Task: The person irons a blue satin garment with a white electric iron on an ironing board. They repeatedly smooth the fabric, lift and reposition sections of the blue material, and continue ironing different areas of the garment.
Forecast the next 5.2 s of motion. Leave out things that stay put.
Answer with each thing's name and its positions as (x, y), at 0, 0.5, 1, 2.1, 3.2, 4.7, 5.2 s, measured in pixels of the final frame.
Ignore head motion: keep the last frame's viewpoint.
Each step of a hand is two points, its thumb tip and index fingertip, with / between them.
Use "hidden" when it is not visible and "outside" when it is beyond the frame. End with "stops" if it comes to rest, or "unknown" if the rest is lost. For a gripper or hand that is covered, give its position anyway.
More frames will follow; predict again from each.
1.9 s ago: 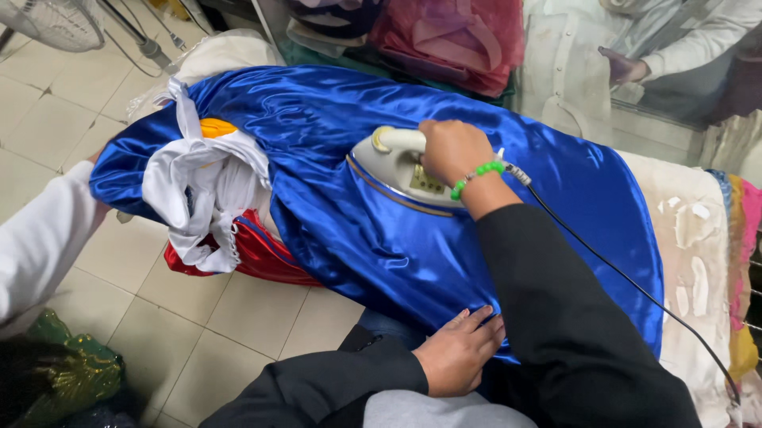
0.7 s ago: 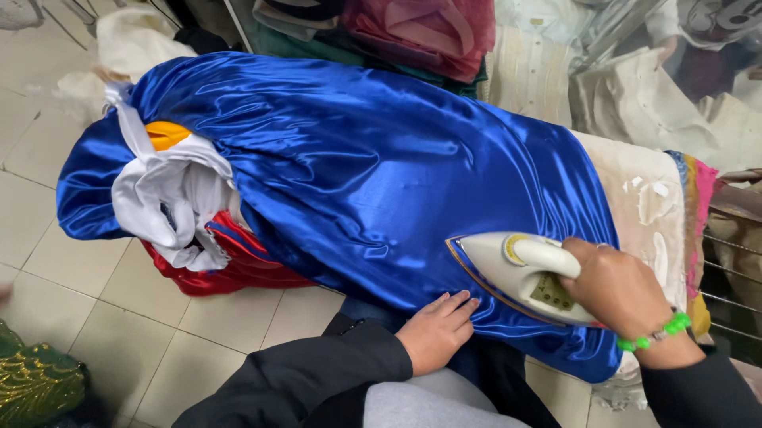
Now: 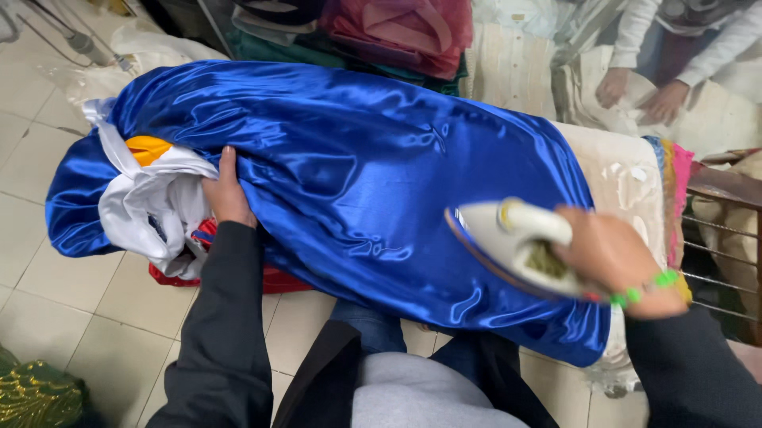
white electric iron: (524, 247) (583, 193) (538, 290) (472, 232) (590, 176) (541, 220) (532, 253)
blue satin dress with red and white parts: (327, 190) (342, 188) (343, 191) (342, 194) (360, 188) (371, 188) (363, 191)
left hand: (226, 150)/(217, 156) (236, 154)/(241, 155) (233, 155)/(234, 154) (229, 150)/(237, 156) (237, 151)/(240, 154) stops
right hand: (555, 244)/(559, 236) (597, 182)/(621, 174) (576, 300)/(559, 277) (492, 214)/(488, 204) (604, 176)/(599, 164) (554, 213)/(553, 198) (549, 260)/(537, 231)

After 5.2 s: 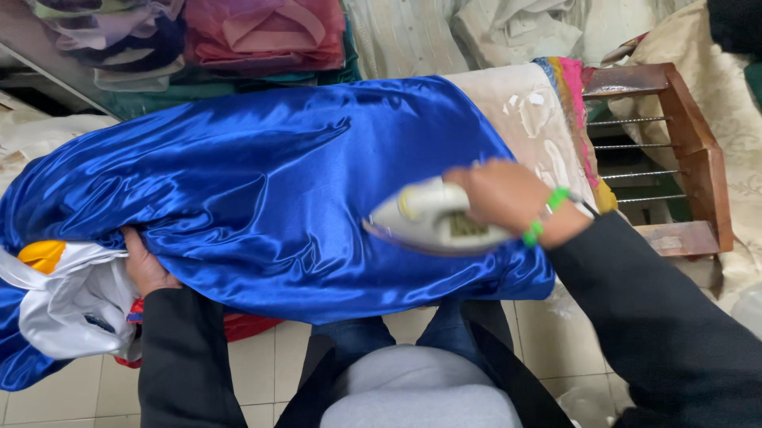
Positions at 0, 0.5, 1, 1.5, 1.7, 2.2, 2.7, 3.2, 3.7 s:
white electric iron: (438, 219) (643, 205) (666, 151) (662, 140) (666, 148) stops
blue satin dress with red and white parts: (268, 214) (267, 210) (268, 212) (268, 212) (269, 209) (264, 209) (254, 196) (264, 226) (237, 232)
left hand: (123, 221)/(140, 215) (126, 222)/(141, 222) (128, 222)/(142, 223) (127, 221)/(140, 223) (133, 219)/(135, 217) (42, 205)/(64, 201) outside (85, 201)/(77, 212) outside
right hand: (470, 214)/(451, 190) (681, 204)/(687, 177) (692, 139)/(719, 133) (673, 93)/(705, 81) (661, 108)/(671, 68) (474, 126)/(487, 128) (611, 167)/(624, 174) (554, 159)/(576, 139) (453, 94)/(461, 95)

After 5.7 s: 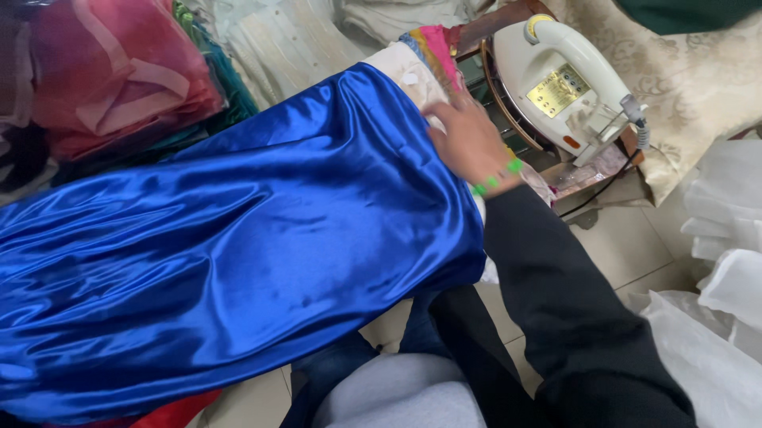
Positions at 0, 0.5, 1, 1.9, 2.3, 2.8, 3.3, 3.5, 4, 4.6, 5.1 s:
white electric iron: (562, 89) (562, 89) (562, 89) (562, 89) (562, 89) (562, 89) (562, 89) (562, 89) (562, 89) (549, 84) (502, 102)
blue satin dress with red and white parts: (226, 250) (213, 246) (213, 258) (204, 283) (200, 291) (220, 274) (223, 275) (225, 264) stops
right hand: (429, 132)/(424, 115) (396, 63)/(397, 56) (463, 242)/(464, 205) (454, 271)/(442, 243) (454, 279)/(445, 251) (453, 276)/(445, 250) (451, 274)/(444, 247) (448, 246)/(447, 222) (531, 111)/(550, 58) (543, 57)/(579, 58) (507, 89)/(528, 69)

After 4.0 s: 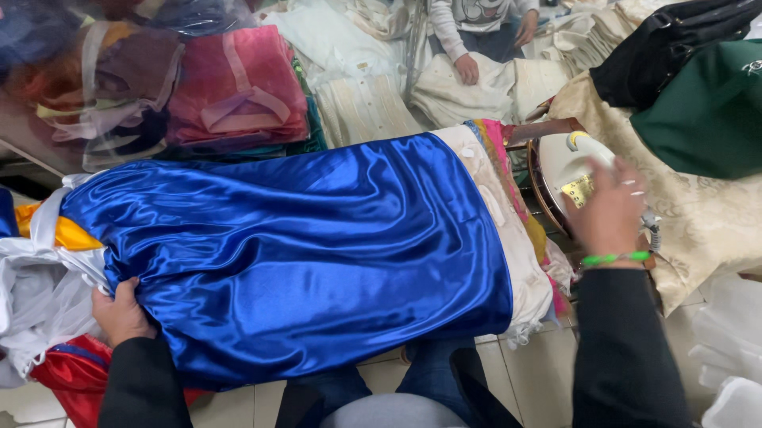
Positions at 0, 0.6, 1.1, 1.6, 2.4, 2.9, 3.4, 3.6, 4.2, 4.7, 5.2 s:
white electric iron: (580, 184) (581, 185) (540, 188) (482, 214) (450, 195) (454, 284) (422, 178) (423, 244) (370, 197) (359, 295) (437, 199)
blue satin dress with red and white parts: (268, 264) (268, 264) (271, 265) (269, 263) (270, 266) (268, 265) (261, 267) (268, 267) (252, 267) stops
left hand: (133, 277)/(114, 267) (135, 277)/(114, 267) (136, 277)/(118, 270) (127, 286)/(113, 275) (119, 293)/(111, 278) (119, 295)/(110, 281) (116, 297)/(108, 284) (116, 297)/(107, 284) (108, 302)/(97, 291) (103, 299)/(91, 290) (106, 300)/(97, 284)
right hand: (565, 199)/(587, 162) (580, 161)/(610, 170) (549, 176)/(568, 166) (503, 203)/(515, 186) (465, 180)/(474, 167) (487, 281)/(472, 256) (439, 163)/(436, 152) (445, 235)/(438, 223) (379, 181)/(380, 168) (383, 278)/(368, 263) (447, 189)/(453, 174)

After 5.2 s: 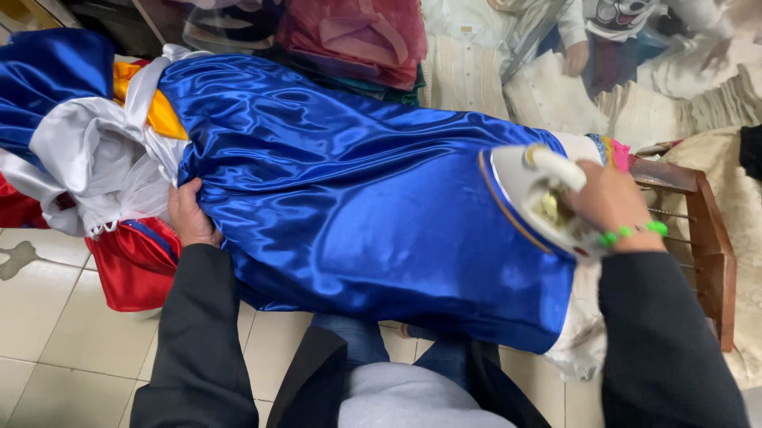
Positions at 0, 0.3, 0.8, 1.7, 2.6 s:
white electric iron: (545, 200) (483, 263) (415, 244) (510, 225) (541, 238)
left hand: (197, 182)/(189, 162) (191, 185)/(185, 174) (200, 182)/(189, 166) (203, 178)/(195, 167) (447, 327)/(455, 296)
right hand: (565, 195)/(575, 181) (519, 255)/(510, 239) (451, 230)/(437, 221) (536, 222)/(527, 197) (566, 236)/(565, 215)

